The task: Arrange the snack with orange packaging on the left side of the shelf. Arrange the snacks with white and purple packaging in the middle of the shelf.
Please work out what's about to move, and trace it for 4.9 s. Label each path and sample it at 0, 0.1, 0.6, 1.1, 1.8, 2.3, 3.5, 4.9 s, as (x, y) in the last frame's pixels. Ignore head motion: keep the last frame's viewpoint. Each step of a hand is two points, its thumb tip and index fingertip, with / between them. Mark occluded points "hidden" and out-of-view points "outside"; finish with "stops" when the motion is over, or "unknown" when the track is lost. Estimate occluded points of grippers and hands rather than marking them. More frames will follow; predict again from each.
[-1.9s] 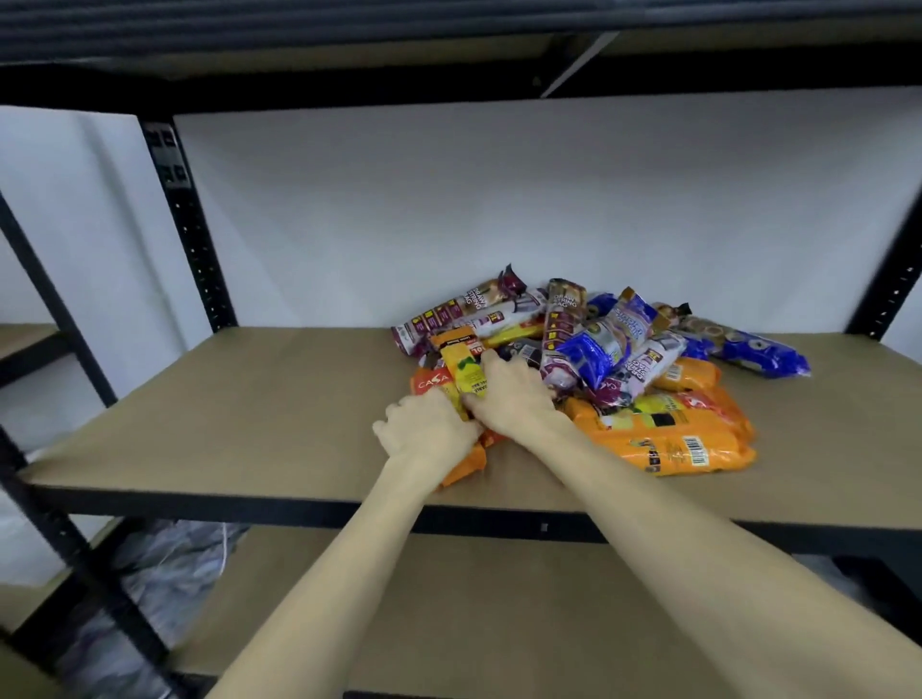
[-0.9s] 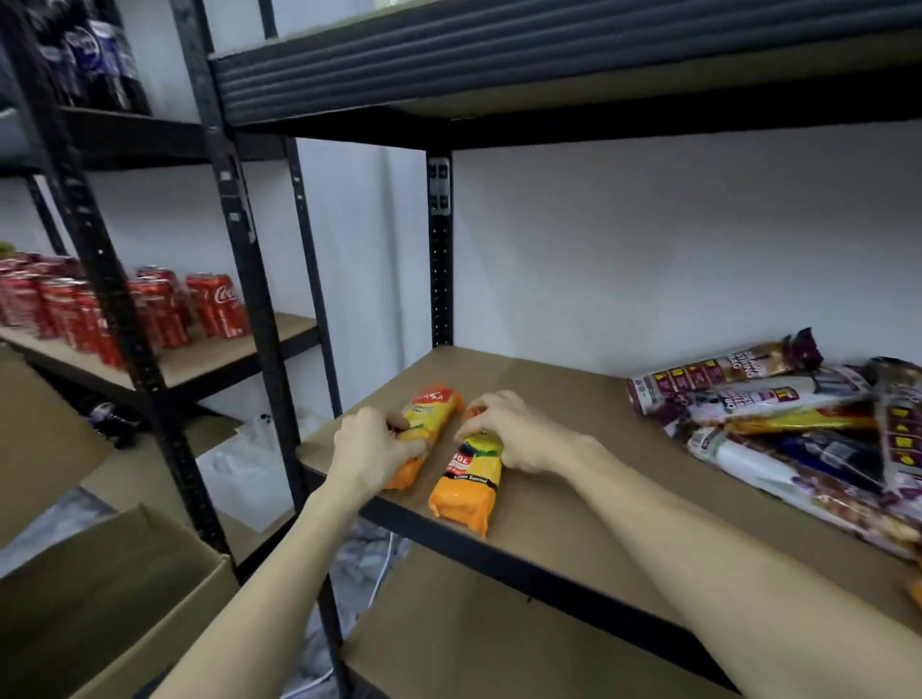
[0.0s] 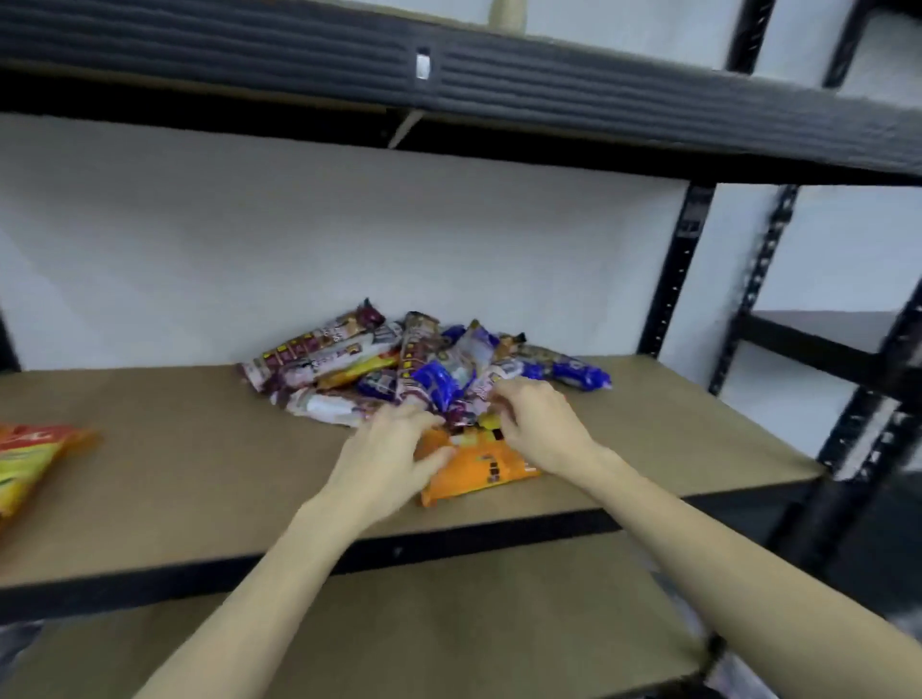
orange and yellow Casa pack: (475, 468) (509, 466) (415, 480) (381, 476) (319, 464) (38, 495) (22, 491) (22, 491)
orange and yellow Casa pack: (490, 428) (516, 422) (485, 440) (558, 450) (451, 419) (168, 486) (111, 482) (111, 482)
white and purple drawstring bag pack: (483, 392) (483, 392) (483, 392) (483, 392) (483, 392) (483, 392) (504, 379) (566, 453)
white and purple drawstring bag pack: (334, 409) (334, 409) (334, 409) (334, 409) (334, 409) (334, 409) (347, 408) (359, 414)
blue and gold pack: (454, 368) (454, 368) (454, 368) (454, 368) (454, 368) (454, 368) (454, 368) (452, 465)
left hand: (454, 449)/(444, 423) (506, 484)/(486, 442) (374, 471)/(369, 468) (371, 469)/(357, 469) (356, 481)/(317, 463) (73, 515)/(51, 499) (414, 402)/(407, 388) (480, 498)/(441, 435)
right hand: (507, 413)/(496, 410) (544, 424)/(529, 413) (502, 453)/(494, 420) (532, 435)/(545, 427) (433, 440)/(454, 404) (95, 522)/(158, 484) (458, 412)/(499, 398) (579, 476)/(581, 437)

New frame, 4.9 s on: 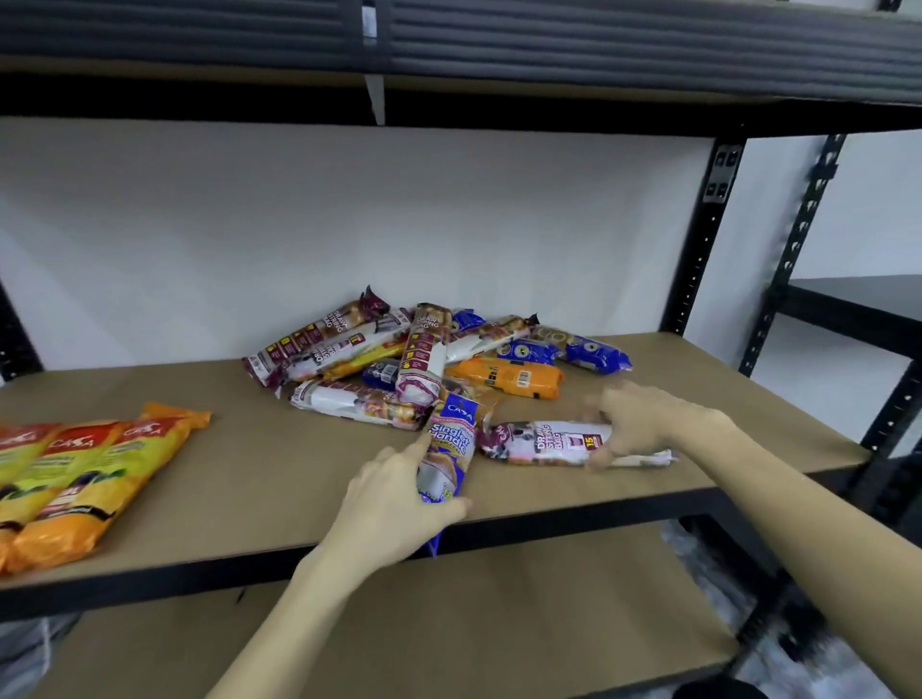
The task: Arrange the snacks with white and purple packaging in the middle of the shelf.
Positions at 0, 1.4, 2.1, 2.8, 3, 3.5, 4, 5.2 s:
white and purple drawstring bag pack: (569, 442) (638, 428) (565, 438) (565, 438) (565, 438) (577, 451) (506, 471) (511, 478)
white and purple drawstring bag pack: (357, 404) (357, 404) (367, 408) (354, 471) (401, 486) (399, 474) (397, 461) (410, 496)
white and purple drawstring bag pack: (424, 355) (424, 355) (423, 359) (455, 455) (459, 476) (458, 480) (456, 466) (468, 491)
white and purple drawstring bag pack: (487, 337) (487, 337) (487, 337) (487, 337) (487, 337) (487, 337) (487, 337) (498, 353)
blue and gold pack: (447, 458) (748, 411) stops
left hand: (474, 494)/(435, 427) (581, 447)/(537, 387) (346, 429)/(369, 375) (367, 491)/(324, 474) (420, 505)/(380, 509) (473, 495)/(435, 429) (492, 500)/(459, 444) (343, 378)/(322, 350)
right hand: (584, 466)/(588, 424) (608, 409)/(655, 424) (426, 356)/(431, 336) (428, 487)/(461, 439) (435, 505)/(469, 479) (520, 427)/(532, 410) (487, 483)/(511, 467) (504, 339)/(483, 342)

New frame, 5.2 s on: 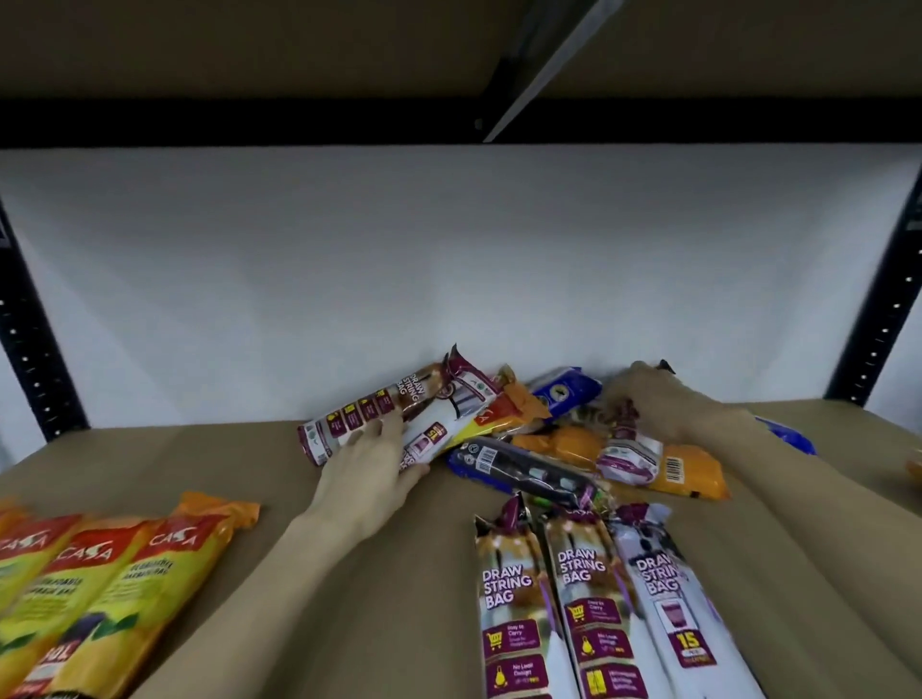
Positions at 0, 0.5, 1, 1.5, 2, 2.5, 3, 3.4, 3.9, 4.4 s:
white and purple drawstring bag pack: (439, 418) (433, 441) (467, 524) (527, 643) (467, 597) (409, 612) (552, 680) (540, 682) (533, 650) (533, 650)
white and purple drawstring bag pack: (631, 432) (664, 426) (659, 591) (625, 686) (659, 694) (638, 691) outside (648, 694) (638, 658) (638, 658)
blue and gold pack: (526, 473) (526, 473) (526, 473) (526, 473) (526, 473) (526, 473) (526, 473) (526, 473) (526, 473) (506, 462)
left hand: (428, 463)/(401, 422) (437, 494)/(406, 434) (522, 557)/(452, 520) (558, 683)/(520, 642) outside/(420, 578) (482, 571)/(395, 635) outside/(545, 595) (541, 635)/(519, 671) (434, 497)/(419, 503) (370, 431)/(374, 378)
right hand: (640, 414)/(605, 415) (656, 440)/(662, 425) (623, 608)/(629, 523) (645, 656)/(626, 611) (658, 633)/(648, 590) (636, 632)/(630, 584) (660, 646)/(647, 581) (629, 645)/(650, 590) (609, 495)/(622, 472) (491, 490)/(503, 451)

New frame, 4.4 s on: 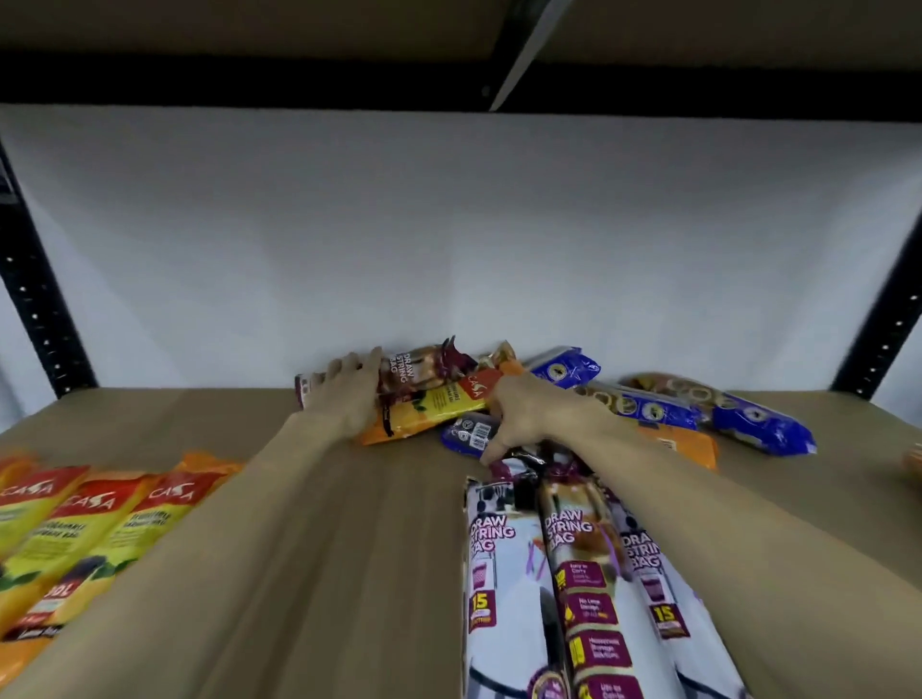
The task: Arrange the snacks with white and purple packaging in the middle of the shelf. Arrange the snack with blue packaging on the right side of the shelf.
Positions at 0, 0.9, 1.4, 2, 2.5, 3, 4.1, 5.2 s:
white and purple drawstring bag pack: (382, 375) (469, 377) (686, 543) (613, 574) (594, 549) stops
blue and gold pack: (497, 437) (763, 525) (805, 553) (870, 569) outside outside stops
blue and gold pack: (728, 414) (728, 414) (728, 414) (728, 414) (728, 414) (798, 436) (752, 434) (845, 415)
blue and gold pack: (638, 406) (638, 406) (638, 406) (638, 406) (638, 406) (638, 406) (645, 413) (729, 418)
left hand: (366, 402)/(373, 350) (501, 431)/(460, 395) (824, 594)/(719, 561) (803, 586)/(713, 494) outside/(874, 557) (815, 421)/(797, 402) (663, 417)/(678, 392) (791, 412)/(749, 409)
right hand: (481, 463)/(496, 426) (777, 567)/(842, 542) (800, 589)/(849, 532) (869, 614)/(896, 556) outside (858, 440)/(860, 415) (740, 436)/(763, 424) (836, 428)/(875, 425)

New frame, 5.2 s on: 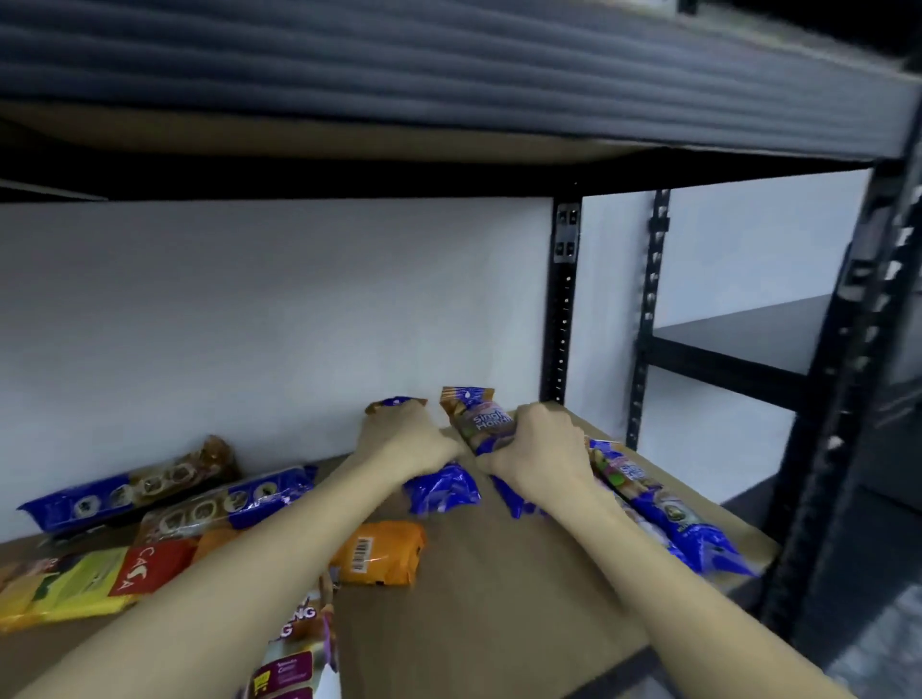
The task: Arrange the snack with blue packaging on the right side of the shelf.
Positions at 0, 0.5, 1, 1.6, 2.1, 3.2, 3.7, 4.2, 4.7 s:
orange and yellow Casa pack: (86, 579) (86, 579) (86, 579) (86, 579) (97, 585) outside hidden hidden hidden
orange and yellow Casa pack: (353, 551) (353, 551) (353, 551) (353, 551) (358, 551) outside hidden outside outside
blue and gold pack: (493, 440) (697, 459) (654, 479) (671, 479) (619, 468) hidden hidden hidden hidden
blue and gold pack: (425, 461) (572, 545) (585, 540) (598, 545) (598, 545) hidden hidden hidden hidden
left hand: (458, 446)/(431, 451) (583, 510)/(536, 522) (584, 526)/(549, 520) (525, 448)/(498, 458) (49, 588)/(76, 564) outside unknown
right hand: (479, 456)/(510, 445) (682, 466)/(720, 461) (634, 494)/(662, 462) (585, 445)/(615, 421) (352, 592)/(348, 526) outside/(81, 516) unknown

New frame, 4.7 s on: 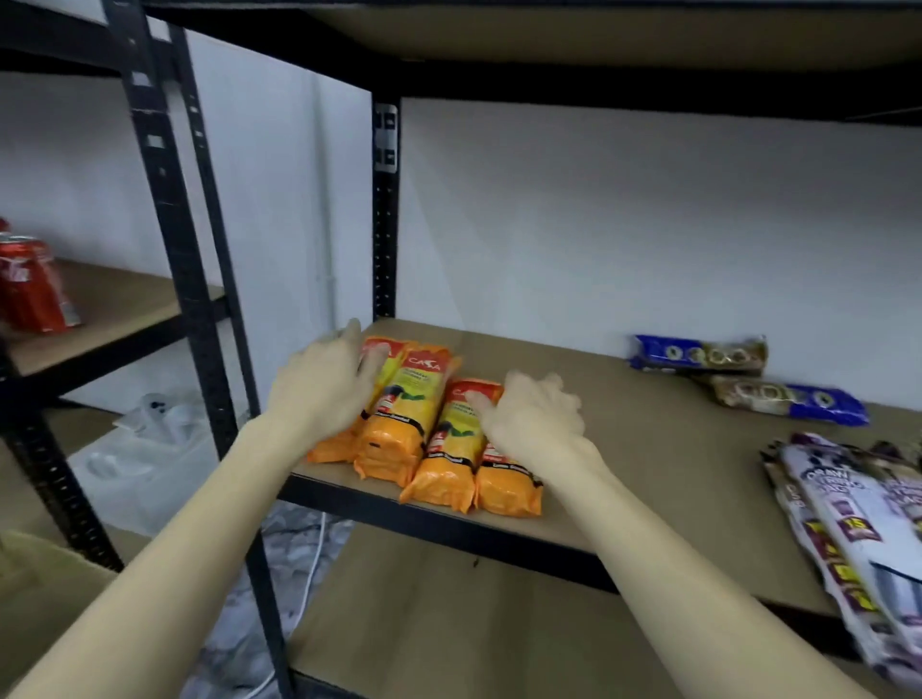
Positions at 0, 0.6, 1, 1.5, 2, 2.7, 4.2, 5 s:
orange and yellow Casa pack: (514, 454) (465, 412) (461, 403) (387, 406) (387, 406) (387, 406) hidden hidden
orange and yellow Casa pack: (360, 386) (365, 385) (362, 382) (413, 375) hidden hidden hidden hidden
orange and yellow Casa pack: (408, 404) (414, 400) (413, 398) (444, 397) hidden hidden hidden hidden
blue and gold pack: (789, 399) (789, 399) (789, 399) (785, 400) (781, 400) (903, 426) outside outside
blue and gold pack: (699, 355) (699, 355) (699, 355) (699, 355) (700, 353) (697, 377) outside outside
left hand: (386, 343)/(361, 333) (415, 398)/(408, 371) (414, 395)/(408, 376) (670, 304)/(637, 343) (697, 373)/(703, 344) (742, 383)/(706, 381) outside outside
right hand: (469, 390)/(515, 389) (437, 391)/(475, 392) (421, 386)/(464, 392) (784, 362)/(779, 348) (814, 411)/(761, 371) outside outside outside

